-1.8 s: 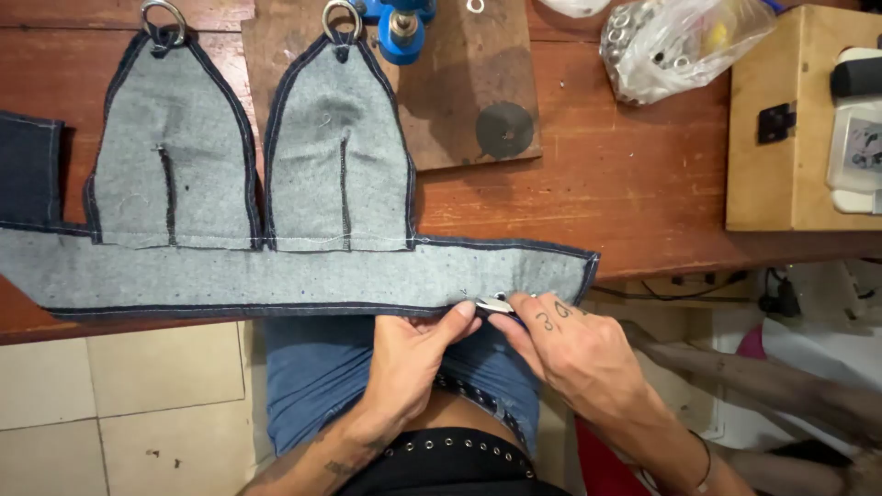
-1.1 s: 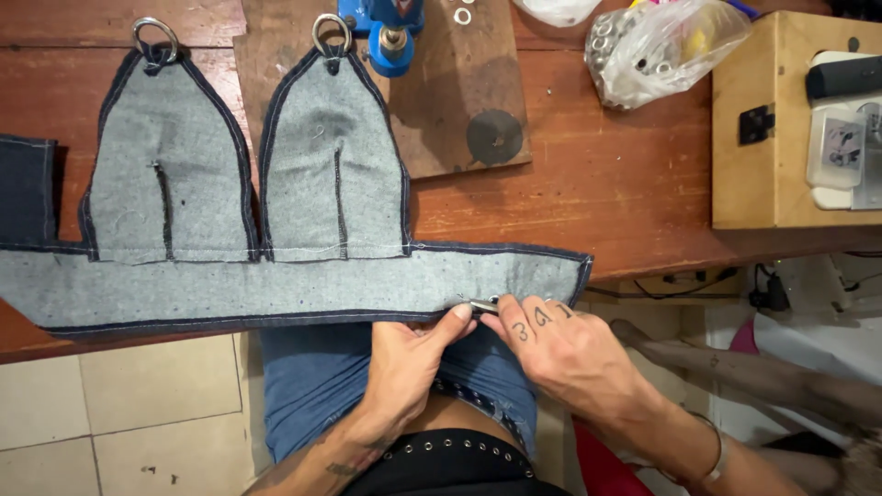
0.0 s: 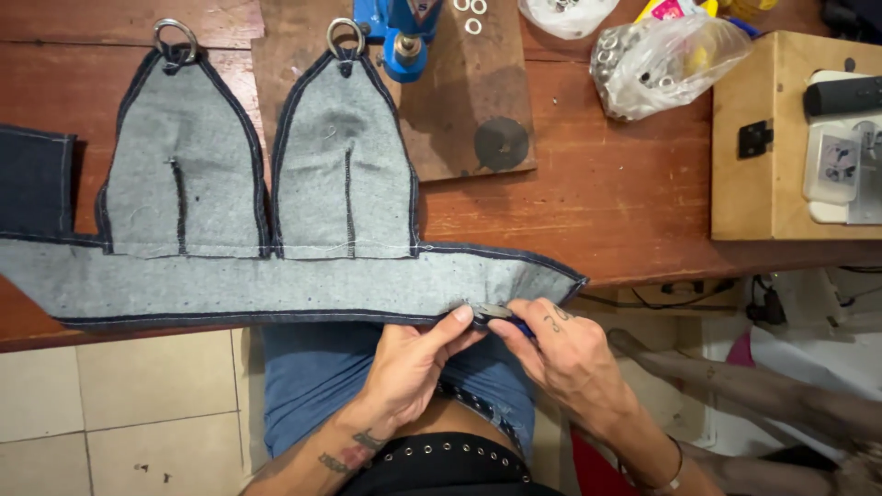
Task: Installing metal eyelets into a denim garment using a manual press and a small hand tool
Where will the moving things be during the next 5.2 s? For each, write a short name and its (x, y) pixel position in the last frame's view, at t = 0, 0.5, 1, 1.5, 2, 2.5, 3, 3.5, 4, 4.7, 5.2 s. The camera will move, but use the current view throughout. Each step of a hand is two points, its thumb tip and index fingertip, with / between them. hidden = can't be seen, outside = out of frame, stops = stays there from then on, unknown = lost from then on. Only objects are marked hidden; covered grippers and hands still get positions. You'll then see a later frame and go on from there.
purple thread snips: (507, 317) (500, 315) (529, 318) (506, 313) (508, 313) (509, 314) (507, 313) (515, 315) (508, 314) (515, 316) (515, 317)
left hand: (468, 311)/(472, 296) (469, 312)/(478, 307) (470, 315)/(476, 300) (473, 314)/(469, 293) (473, 313)/(470, 295) (474, 314)/(472, 296) (474, 312)/(471, 292) (472, 313)/(471, 295) (476, 317)/(485, 310) (476, 314)/(474, 285) (482, 319)/(477, 297)
right hand: (494, 329)/(509, 310) (494, 326)/(509, 312) (518, 335)/(533, 316) (501, 331)/(519, 311) (504, 333)/(526, 314) (503, 331)/(530, 317) (500, 327)/(524, 318) (503, 334)/(521, 308) (498, 331)/(515, 309) (511, 337)/(529, 315) (510, 335)/(536, 330)

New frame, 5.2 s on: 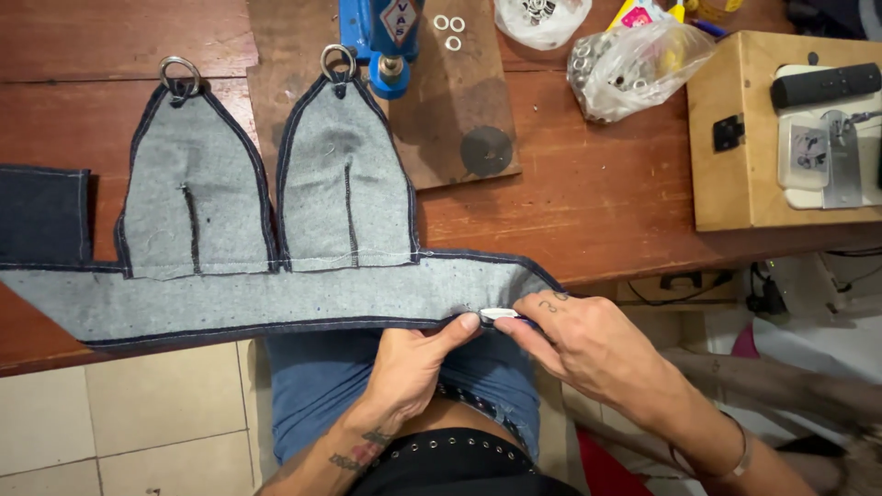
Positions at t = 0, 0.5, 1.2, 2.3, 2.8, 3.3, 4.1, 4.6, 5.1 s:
purple thread snips: (507, 316) (524, 317) (512, 320) (516, 319) (515, 319) (511, 323) (511, 323) (584, 286) (592, 175)
left hand: (476, 319)/(471, 299) (474, 319)/(470, 297) (477, 319)/(473, 294) (478, 315)/(470, 283) (477, 316)/(470, 290) (478, 315)/(470, 287) (479, 314)/(475, 292) (473, 305)/(470, 280) (451, 343)/(454, 329)
right hand: (504, 332)/(529, 327) (512, 332)/(523, 310) (495, 334)/(512, 317) (503, 335)/(523, 322) (501, 331)/(514, 323) (495, 329)/(508, 326) (493, 329)/(512, 323) (569, 284)/(571, 280) (525, 254)/(535, 206)

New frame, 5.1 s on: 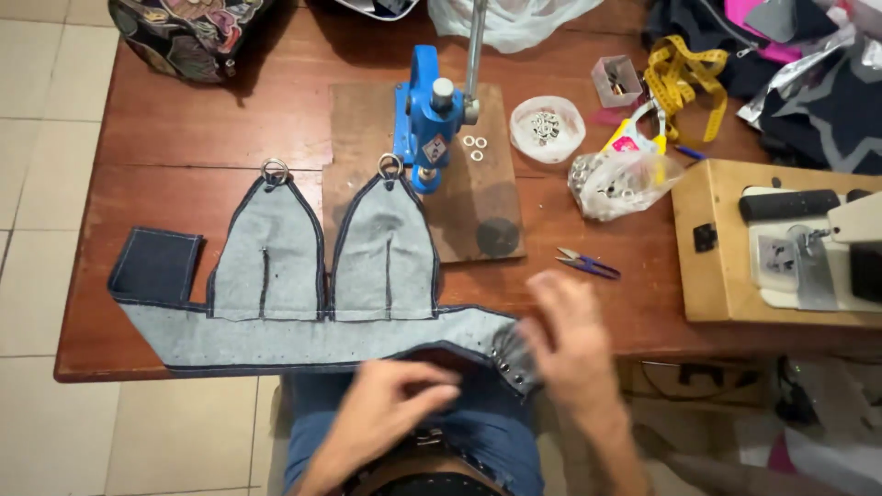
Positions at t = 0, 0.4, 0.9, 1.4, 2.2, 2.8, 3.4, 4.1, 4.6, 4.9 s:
denim halter top with metal rings: (328, 318) (263, 300) (259, 279) (246, 286) (230, 289) (232, 299) (256, 306) (280, 229) (286, 215) (282, 223)
left hand: (455, 393)/(459, 382) (285, 354)/(301, 303) (358, 318)/(372, 298) (323, 328)/(338, 309) (305, 340)/(322, 318) (365, 332)/(355, 280) (405, 342)/(397, 302) (399, 186)/(399, 155) (389, 169)/(394, 127) (409, 172)/(411, 120)
right hand: (524, 322)/(533, 282) (466, 296)/(471, 257) (612, 191)/(607, 173) (646, 149)/(661, 139) (445, 167)/(460, 155) (443, 230)/(451, 215) (444, 344)/(450, 305) (441, 174)/(445, 164) (441, 161)/(439, 133) (439, 169)/(437, 135)

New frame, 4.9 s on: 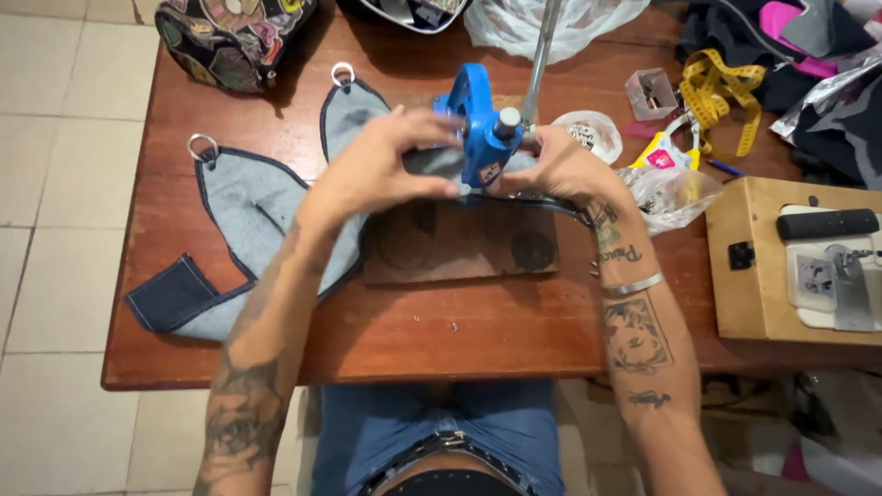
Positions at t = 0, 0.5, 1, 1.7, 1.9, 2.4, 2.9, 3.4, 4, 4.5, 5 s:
denim halter top with metal rings: (338, 245) (310, 219) (338, 219) (338, 215) (337, 217) (340, 215) (346, 219) (346, 221) (343, 221) (348, 223) (340, 227)
left hand: (461, 196)/(464, 144) (451, 195)/(470, 168) (464, 200)/(467, 188) (447, 206)/(458, 197) (451, 199)/(454, 196) (467, 209)/(450, 202) (469, 201)/(469, 182) (471, 200)/(468, 182) (471, 199)/(469, 181) (470, 200)/(470, 178) (467, 202)/(465, 188)
right hand: (486, 192)/(484, 157) (493, 187)/(496, 166) (478, 197)/(482, 184) (474, 201)/(483, 186) (474, 194)/(483, 190) (470, 201)/(490, 193) (484, 194)/(477, 185) (473, 198)/(477, 185) (474, 198)/(479, 193) (567, 148)/(569, 133) (584, 141)/(589, 132)

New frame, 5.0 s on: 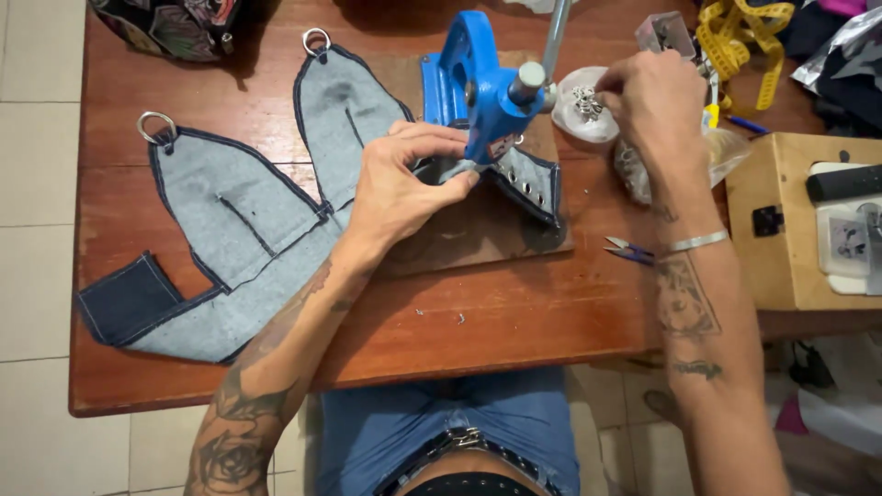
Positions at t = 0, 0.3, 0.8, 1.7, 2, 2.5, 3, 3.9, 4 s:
small metal eyelet washer: hidden hidden hidden (515, 237) (501, 189) hidden hidden hidden hidden
right hand: (595, 97)/(600, 86) (521, 111)/(540, 110) (534, 117)/(550, 114) (543, 240)/(516, 235) (508, 202)/(504, 198) (481, 165)/(476, 166) (484, 172)/(488, 160) (466, 182)/(481, 161) (466, 183)/(478, 155)

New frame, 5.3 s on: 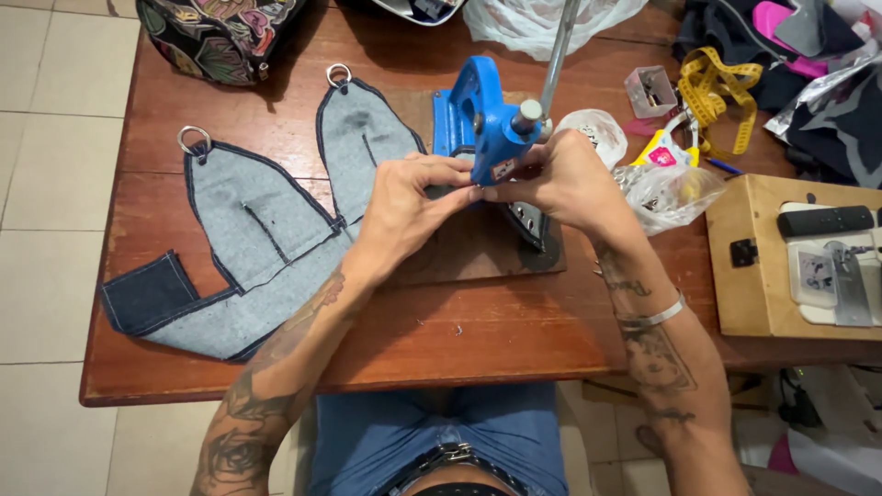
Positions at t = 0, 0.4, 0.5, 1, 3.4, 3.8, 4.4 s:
metal lever of the blue press: (560, 58) (560, 58) (560, 58) (619, 55) (548, 245) (596, 84) outside
left hand: (477, 192)/(480, 176) (482, 191)/(482, 176) (481, 191)/(481, 176) (480, 191)/(480, 174) (492, 202)/(491, 170) (487, 203)/(488, 177) (471, 216)/(474, 162)
right hand: (475, 196)/(488, 182) (639, 35)/(653, 49) unknown

